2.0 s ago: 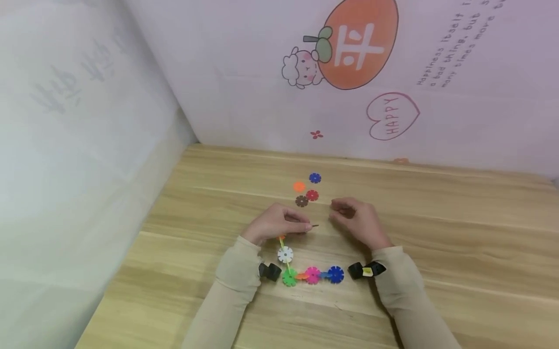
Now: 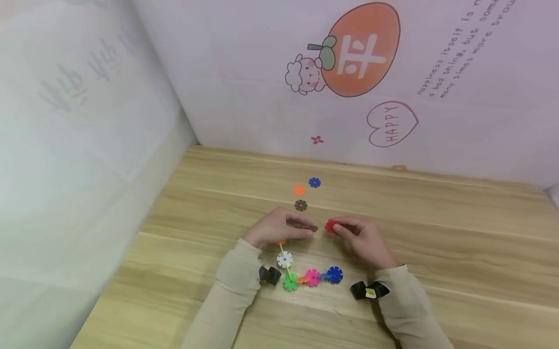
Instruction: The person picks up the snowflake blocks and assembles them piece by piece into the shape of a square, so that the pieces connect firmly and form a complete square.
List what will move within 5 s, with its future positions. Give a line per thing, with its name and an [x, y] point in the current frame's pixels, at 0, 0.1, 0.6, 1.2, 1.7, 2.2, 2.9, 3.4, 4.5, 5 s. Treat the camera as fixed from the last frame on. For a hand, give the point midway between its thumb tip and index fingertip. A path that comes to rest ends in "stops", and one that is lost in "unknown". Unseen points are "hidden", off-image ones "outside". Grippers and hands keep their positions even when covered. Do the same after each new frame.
multicolored snowflake block assembly: [285, 260] [285, 260] [285, 260] [285, 260] [285, 261] [286, 260] [287, 261] [286, 256] [276, 244] [273, 244]
red snowflake block: [332, 226] [329, 228] [326, 229] [326, 231] [325, 231] [325, 232] [324, 233] [321, 224] [309, 212] [305, 207]
left hand: [320, 231] [320, 231] [322, 234] [322, 235] [323, 235] [323, 235] [324, 236] [320, 228] [308, 216] [306, 213]
right hand: [335, 226] [333, 227] [331, 229] [329, 231] [328, 231] [327, 231] [327, 232] [330, 223] [310, 207] [305, 207]

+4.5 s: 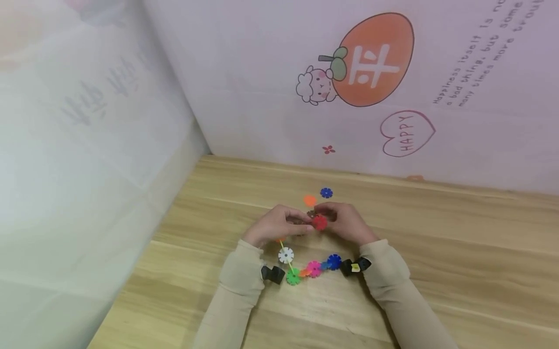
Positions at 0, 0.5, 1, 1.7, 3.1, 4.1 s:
multicolored snowflake block assembly: [286, 255] [283, 255] [285, 253] [305, 263] [333, 282] [344, 286]
red snowflake block: [320, 223] [316, 218] [315, 215] [315, 214] [325, 231] [323, 234]
brown snowflake block: [313, 213] [319, 215] [326, 216] [352, 228] [343, 236] [343, 238]
left hand: [319, 226] [317, 224] [317, 220] [321, 220] [331, 233] [330, 235]
right hand: [321, 217] [317, 217] [323, 221] [354, 229] [344, 236] [342, 239]

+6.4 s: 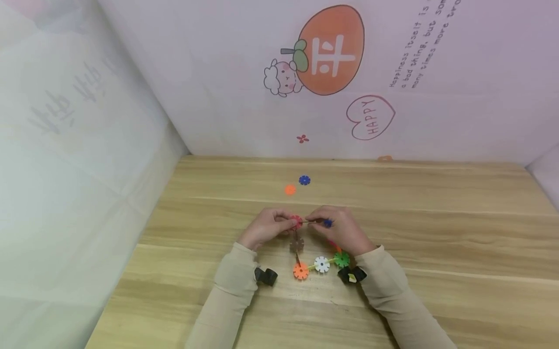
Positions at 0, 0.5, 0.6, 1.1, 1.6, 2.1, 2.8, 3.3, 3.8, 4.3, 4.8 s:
brown snowflake block: [310, 221] [304, 223] [304, 223] [304, 225] [300, 221] stops
right hand: [313, 224] [314, 231] [312, 237] [300, 265] [300, 262] [301, 258] [303, 251] [342, 208] [339, 194] [326, 187] [311, 180]

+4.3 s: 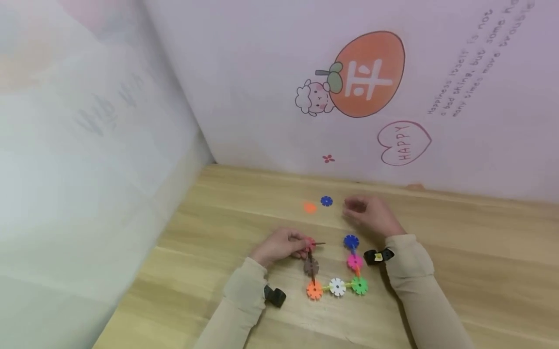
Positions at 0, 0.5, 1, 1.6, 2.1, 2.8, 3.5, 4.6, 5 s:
blue snowflake block: [327, 201] [327, 201] [325, 202] [343, 227] [343, 234] [331, 240] [329, 241] [322, 238] [321, 235]
right hand: [349, 208] [334, 199] [330, 203] [347, 227] [351, 232] [339, 237] [337, 237] [332, 208] [316, 208]

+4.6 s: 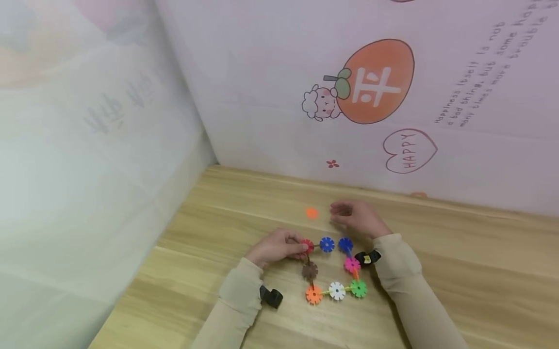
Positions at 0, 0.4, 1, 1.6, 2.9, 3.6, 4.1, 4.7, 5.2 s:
orange snowflake block: [313, 213] [313, 213] [320, 216] [340, 232] [339, 244] stops
right hand: [336, 213] [319, 212] [323, 217] [347, 237] [346, 248] [344, 246] [353, 241] [348, 240] [358, 243]

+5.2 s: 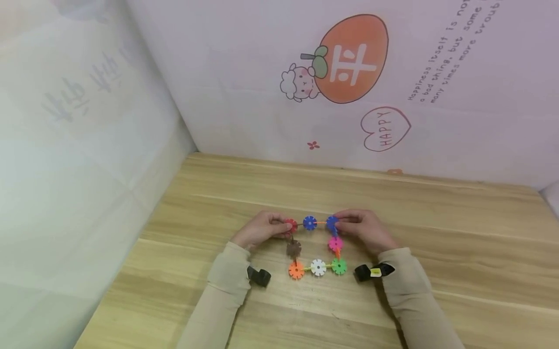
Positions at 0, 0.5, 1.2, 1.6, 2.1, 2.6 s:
multicolored snowflake block assembly: [318, 268] [317, 271] [318, 272] [324, 266] [330, 259] [330, 260]
red snowflake block: [291, 226] [293, 227] [295, 227] [304, 223] [311, 217] [313, 218]
brown snowflake block: [300, 224] [301, 225] [304, 226] [313, 222] [321, 218] [322, 219]
blue snowflake block: [310, 223] [311, 225] [314, 226] [323, 221] [331, 220] [331, 221]
orange snowflake block: [321, 223] [322, 225] [324, 226] [333, 222] [342, 220] [341, 222]
left hand: [298, 228] [299, 228] [302, 230] [311, 224] [317, 218] [313, 219]
right hand: [340, 222] [341, 224] [340, 226] [350, 223] [362, 222] [363, 221]

